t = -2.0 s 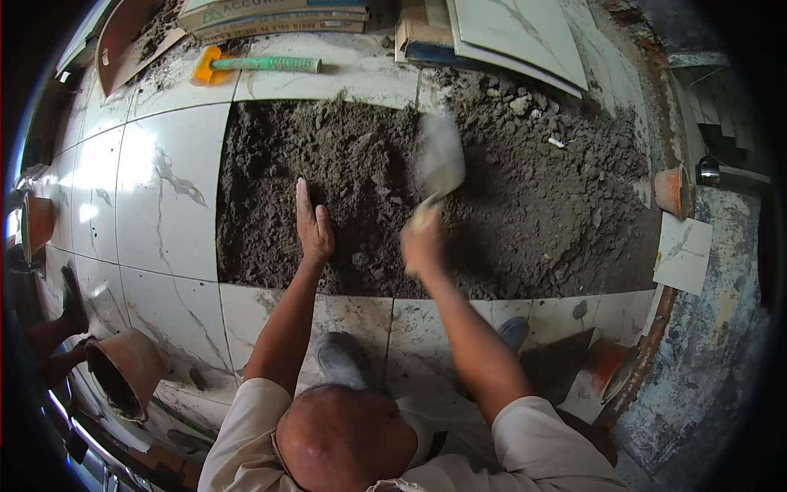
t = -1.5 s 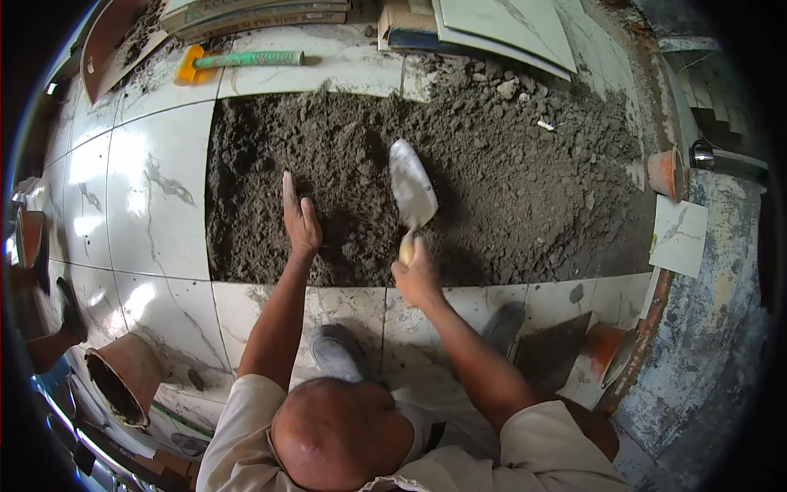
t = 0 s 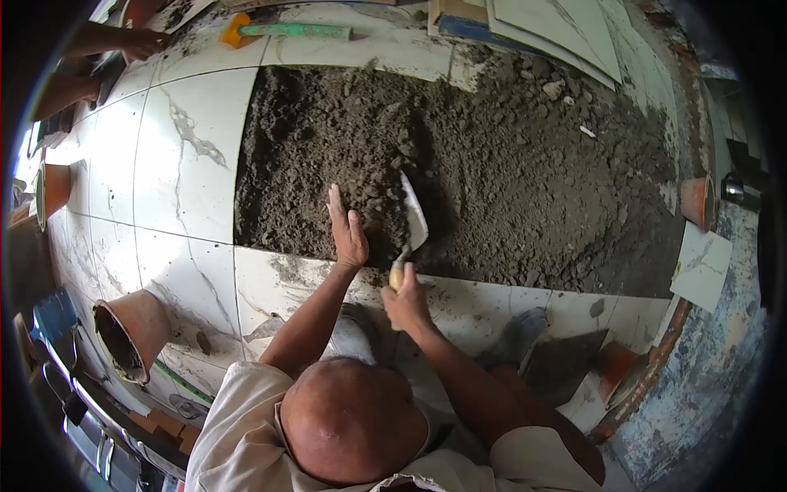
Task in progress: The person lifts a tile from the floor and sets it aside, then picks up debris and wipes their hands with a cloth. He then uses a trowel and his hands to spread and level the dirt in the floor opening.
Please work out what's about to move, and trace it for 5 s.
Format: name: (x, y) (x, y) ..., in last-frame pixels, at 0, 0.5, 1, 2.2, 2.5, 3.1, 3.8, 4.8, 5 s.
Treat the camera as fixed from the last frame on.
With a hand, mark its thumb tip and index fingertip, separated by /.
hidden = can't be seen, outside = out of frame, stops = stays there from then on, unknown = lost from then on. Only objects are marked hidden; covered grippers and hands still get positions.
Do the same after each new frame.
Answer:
metal trowel with wooden handle: (413, 229) (380, 215) (392, 183) (400, 80) (411, 102) (464, 116) (511, 107) (492, 133) (529, 132)
right hand: (386, 286)/(402, 265) (371, 265)/(387, 234) (408, 239)/(411, 216) (446, 107)/(440, 101) (463, 140)/(454, 123) (506, 154)/(500, 143) (550, 149)/(547, 134) (528, 175)/(523, 155) (564, 171)/(560, 159)

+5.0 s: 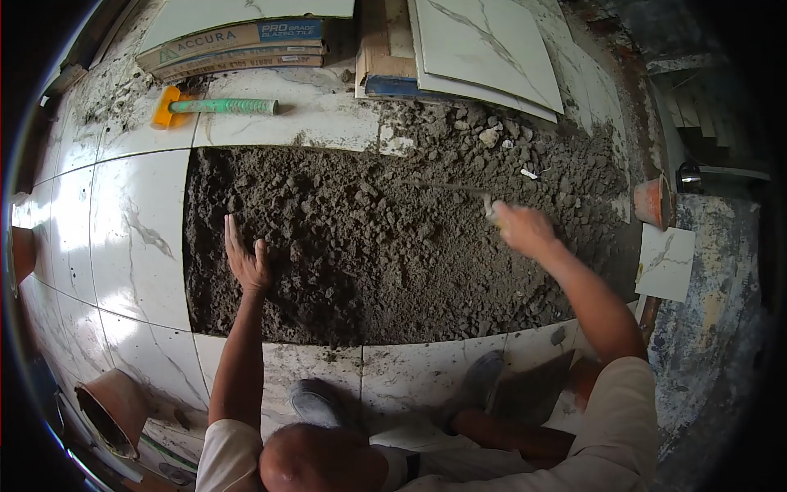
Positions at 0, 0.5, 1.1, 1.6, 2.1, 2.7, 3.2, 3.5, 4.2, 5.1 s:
metal trowel with wooden handle: (465, 191) (445, 204) (465, 204) (436, 251) (425, 277) (409, 272) (429, 258) (419, 242) (419, 283) (403, 312)
right hand: (504, 226)/(499, 214) (484, 236)/(480, 224) (490, 256)/(490, 231) (417, 299)/(436, 268) (394, 321)/(411, 308) (383, 322)/(401, 309) (401, 306)/(422, 291) (394, 286)/(413, 273) (399, 339)/(414, 325) (385, 365)/(398, 351)

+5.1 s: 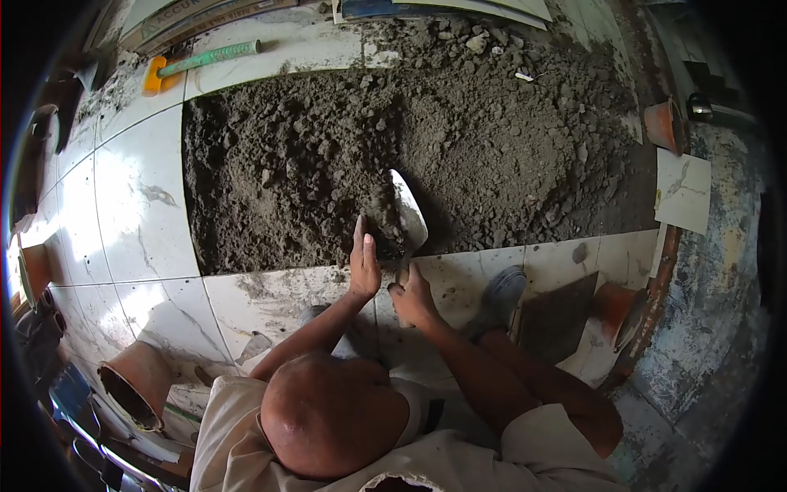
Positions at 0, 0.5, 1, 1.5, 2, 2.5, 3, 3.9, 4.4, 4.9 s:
metal trowel with wooden handle: (409, 221) (495, 170) (456, 162) (438, 213) (489, 194) (426, 226) (478, 165) (431, 163) (446, 144) (405, 137)
right hand: (396, 280)/(408, 265) (439, 226)/(460, 214) (436, 225)/(450, 212) (422, 266)/(438, 247) (444, 250)/(461, 245) (412, 278)/(431, 258) (435, 231)/(454, 218) (420, 217)/(433, 202) (430, 205)/(448, 189) (399, 188)/(410, 181)

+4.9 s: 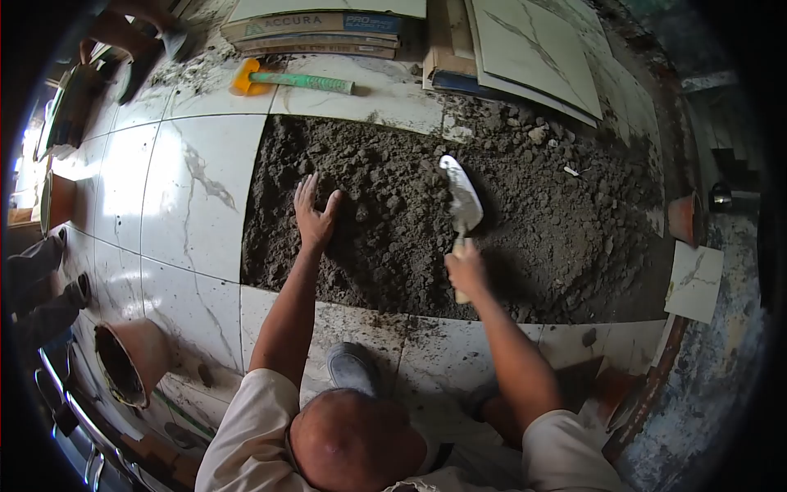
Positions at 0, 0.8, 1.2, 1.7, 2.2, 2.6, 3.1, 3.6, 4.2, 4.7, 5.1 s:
metal trowel with wooden handle: (464, 209) (482, 221) (481, 251) (417, 267) (564, 259) (612, 276) (569, 322) (631, 269) (591, 238) (648, 251) (554, 249)
left hand: (338, 193)/(316, 173) (408, 230)/(400, 199) (355, 222)/(341, 201) (298, 250)/(285, 235) (309, 237)/(297, 216) (281, 229)/(272, 198) (450, 248)/(455, 204) (484, 277)/(481, 243) (514, 261)/(505, 232) (454, 250)/(441, 228) (478, 285)/(462, 262)
right hand: (449, 254)/(459, 250) (466, 271)/(476, 264) (479, 301)/(485, 293) (431, 287)/(441, 290) (573, 282)/(572, 288) (618, 288)/(615, 295) (573, 331)/(567, 327) (632, 283)/(625, 296) (597, 250)/(595, 260) (647, 262)/(643, 276) (562, 266)/(561, 273)

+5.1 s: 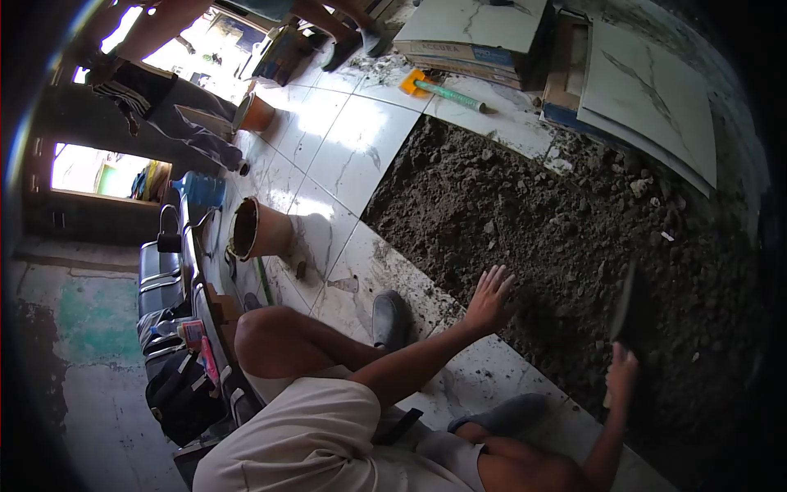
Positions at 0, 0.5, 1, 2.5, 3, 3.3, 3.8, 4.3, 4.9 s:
metal trowel with wooden handle: (621, 322) (686, 422) (613, 227) (610, 289) (716, 403) (590, 256) (666, 343) (676, 383) (588, 282)
left hand: (517, 303)/(512, 274) (484, 268)/(466, 241) (493, 291)/(479, 263) (508, 274)/(497, 245) (483, 254)/(471, 226) (482, 262)/(473, 234) (464, 254)/(455, 231) (492, 245)/(485, 220) (534, 258)/(526, 232)
right hand: (618, 343)/(618, 355) (697, 398)/(687, 405) (615, 251)/(619, 256) (614, 319)/(617, 327) (709, 411)/(698, 419) (597, 276)/(594, 293) (656, 360)/(648, 369) (668, 395)/(659, 407) (591, 301)/(586, 316)

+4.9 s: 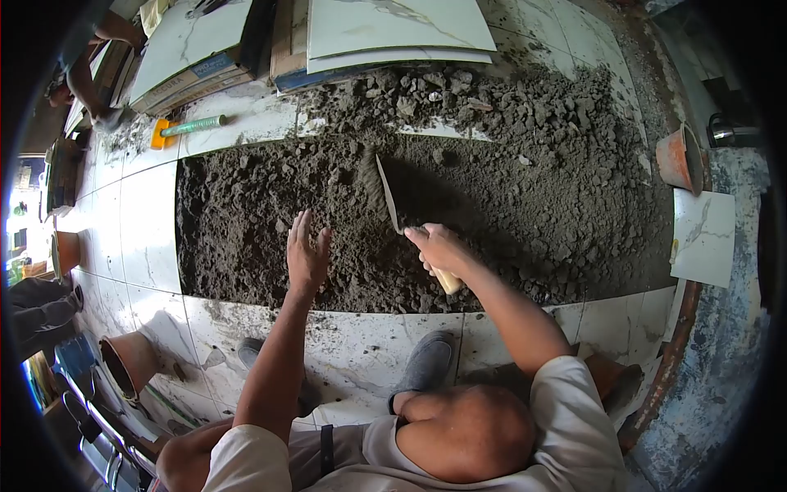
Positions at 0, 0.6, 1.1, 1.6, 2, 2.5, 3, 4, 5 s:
metal trowel with wooden handle: (395, 213) (384, 203) (400, 217) (389, 165) (426, 152) (375, 193) (392, 156) (384, 195) (396, 196)
left hand: (327, 229)/(306, 210) (313, 225)/(294, 206) (269, 242)/(252, 228) (294, 239)/(276, 223) (347, 266)/(331, 240) (318, 265)/(301, 244) (303, 256)/(285, 232) (301, 232)/(283, 216) (325, 242)/(311, 220)
right hand: (408, 229)/(416, 242) (386, 219)/(390, 231) (409, 235)/(412, 249) (389, 222)/(394, 214) (396, 233)/(418, 212) (378, 252)/(394, 240) (366, 231)/(385, 224) (371, 250)/(386, 242) (397, 243)/(412, 234)

